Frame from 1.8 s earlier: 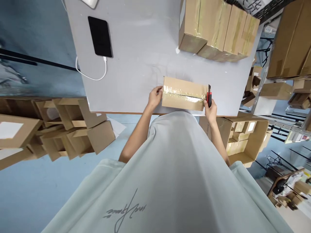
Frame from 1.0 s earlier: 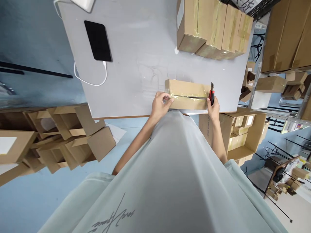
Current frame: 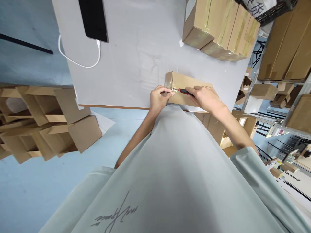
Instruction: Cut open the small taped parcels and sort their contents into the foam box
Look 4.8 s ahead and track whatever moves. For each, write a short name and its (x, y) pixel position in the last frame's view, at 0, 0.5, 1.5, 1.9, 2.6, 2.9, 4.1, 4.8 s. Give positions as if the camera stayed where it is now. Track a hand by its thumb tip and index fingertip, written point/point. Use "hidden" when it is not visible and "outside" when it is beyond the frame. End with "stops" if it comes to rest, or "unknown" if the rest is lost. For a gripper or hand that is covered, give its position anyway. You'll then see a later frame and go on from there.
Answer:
small taped cardboard box: (188, 89) (188, 91) (211, 93) (224, 95) (219, 93) (224, 94) (235, 104) (235, 104)
red and black utility knife: (183, 91) (181, 90) (209, 98) (213, 99) stops
book with fruit cover: hidden hidden hidden hidden hidden hidden (198, 92) (208, 95)
white foam wrapping sheet: hidden hidden (215, 97) (215, 97) (215, 97) (215, 97) (212, 94) (249, 98)
left hand: (173, 93)/(172, 92) (172, 92)/(171, 92) (166, 96)/(164, 96) (163, 102)/(160, 97) (162, 111)/(161, 102) (169, 105)/(172, 100) (188, 97)/(185, 88) (194, 89)/(186, 88)
right hand: (188, 94)/(186, 92) (181, 95)/(182, 92) (210, 97)/(209, 97) (200, 91)/(198, 83) (204, 66)/(201, 67) (203, 74)/(200, 75) (203, 101)/(203, 104) (231, 104)/(222, 104)

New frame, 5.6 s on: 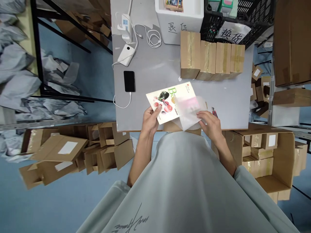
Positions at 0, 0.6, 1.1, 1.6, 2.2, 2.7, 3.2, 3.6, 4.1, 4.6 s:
small taped cardboard box: (182, 126) (182, 126) (182, 126) (182, 126) (187, 117) (174, 113) (167, 108) (169, 108) (189, 106) (189, 106)
book with fruit cover: (172, 103) (153, 107) (156, 109) (156, 109) (156, 109) (156, 108) (154, 107) (152, 107) (156, 100) (188, 104)
white foam wrapping sheet: (190, 111) (201, 112) (194, 125) (188, 119) (186, 116) (184, 113) (184, 113) (184, 113) hidden hidden
left hand: (161, 105)/(161, 104) (152, 114)/(150, 115) (191, 127)/(196, 115) (186, 121)/(186, 112) (186, 111)/(188, 109) (155, 113)/(148, 110) unknown
right hand: (201, 118)/(194, 119) (218, 114)/(221, 114) (196, 117)/(197, 115) (192, 116)/(189, 115) (188, 116)/(186, 113) (193, 116)/(191, 115) (188, 118)/(186, 117) (184, 114)/(182, 114) (173, 106)/(175, 93) (204, 106)/(200, 98)

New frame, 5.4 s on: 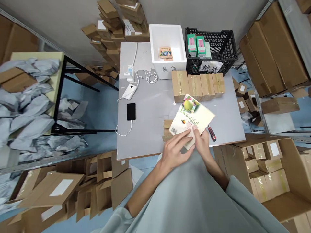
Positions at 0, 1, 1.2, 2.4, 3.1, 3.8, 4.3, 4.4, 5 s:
book with fruit cover: (191, 120) (182, 122) (190, 118) (176, 120) (186, 131) (179, 142) (180, 138) (182, 125) (180, 125)
left hand: (190, 143)/(193, 137) (179, 129)/(180, 129) (184, 135)/(188, 131) (172, 131)/(172, 133) (171, 133)/(168, 122) (168, 134)/(167, 134) (169, 136)/(168, 132) (170, 134)/(169, 128) (166, 127)/(167, 127)
right hand: (191, 126)/(188, 123) (190, 126)/(193, 116) (182, 134)/(183, 126) (186, 133)/(184, 122) (194, 132)/(190, 126) (189, 139)/(182, 136) (190, 136)/(188, 130) (189, 132)/(189, 124) (193, 126)/(193, 133)

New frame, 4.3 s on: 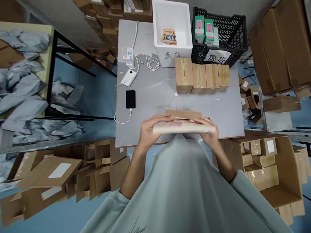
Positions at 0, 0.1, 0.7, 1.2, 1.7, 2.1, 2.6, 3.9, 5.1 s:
book with fruit cover: (184, 127) (186, 115) (184, 114) (184, 120) (179, 111) (190, 110) (185, 119) (177, 108) (183, 104)
left hand: (172, 125)/(171, 121) (173, 123)/(171, 117) (169, 116)/(169, 116) (163, 111)/(169, 116) (179, 119)/(174, 114) (187, 128)/(183, 118) (178, 125)/(175, 124) (178, 121)/(176, 119) (185, 129)/(185, 122)
right hand: (194, 127)/(191, 121) (193, 123)/(193, 115) (198, 116)/(196, 124) (202, 113)/(193, 117) (191, 117)/(191, 110) (196, 114)/(190, 111) (196, 119)/(189, 115) (182, 124)/(184, 112) (183, 116)/(180, 111)

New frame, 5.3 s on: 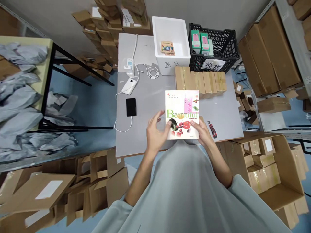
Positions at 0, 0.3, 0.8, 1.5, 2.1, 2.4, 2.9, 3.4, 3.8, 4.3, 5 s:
small taped cardboard box: (190, 122) (190, 122) (190, 122) (190, 122) (190, 122) (190, 122) (185, 127) (178, 140) (147, 167) (81, 230) outside
book with fruit cover: (182, 115) (173, 131) (179, 115) (175, 73) (166, 45) stops
left hand: (173, 123)/(168, 114) (164, 125)/(163, 123) (167, 122)/(167, 117) (168, 71)/(165, 68) (153, 69)/(151, 68) (159, 119)/(160, 120) (171, 132)/(170, 129) (164, 156)/(162, 152) (142, 191)/(141, 186) outside outside
right hand: (190, 120)/(185, 117) (183, 130)/(178, 127) (184, 120)/(184, 121) (182, 71)/(180, 69) (183, 67)/(183, 66) (208, 107)/(208, 108) (202, 129)/(203, 131) (194, 134)/(194, 134) (162, 149)/(165, 146) (91, 209)/(108, 189) outside

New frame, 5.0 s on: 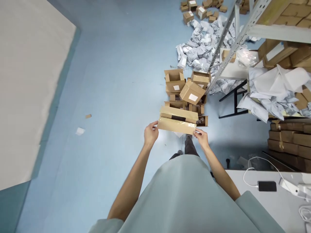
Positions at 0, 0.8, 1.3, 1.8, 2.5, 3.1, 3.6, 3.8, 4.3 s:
small taped cardboard box: (178, 120) (165, 101) (166, 94) (175, 96) (175, 96) hidden hidden hidden hidden
left hand: (156, 128)/(159, 122) (149, 96)/(150, 95) (155, 97)/(156, 96) (163, 99)/(161, 97) (159, 129)/(159, 128) outside outside outside outside
right hand: (193, 130)/(193, 129) (173, 109)/(174, 109) (175, 97)/(177, 96) (178, 97)/(184, 97) (174, 148)/(176, 144) outside outside outside outside

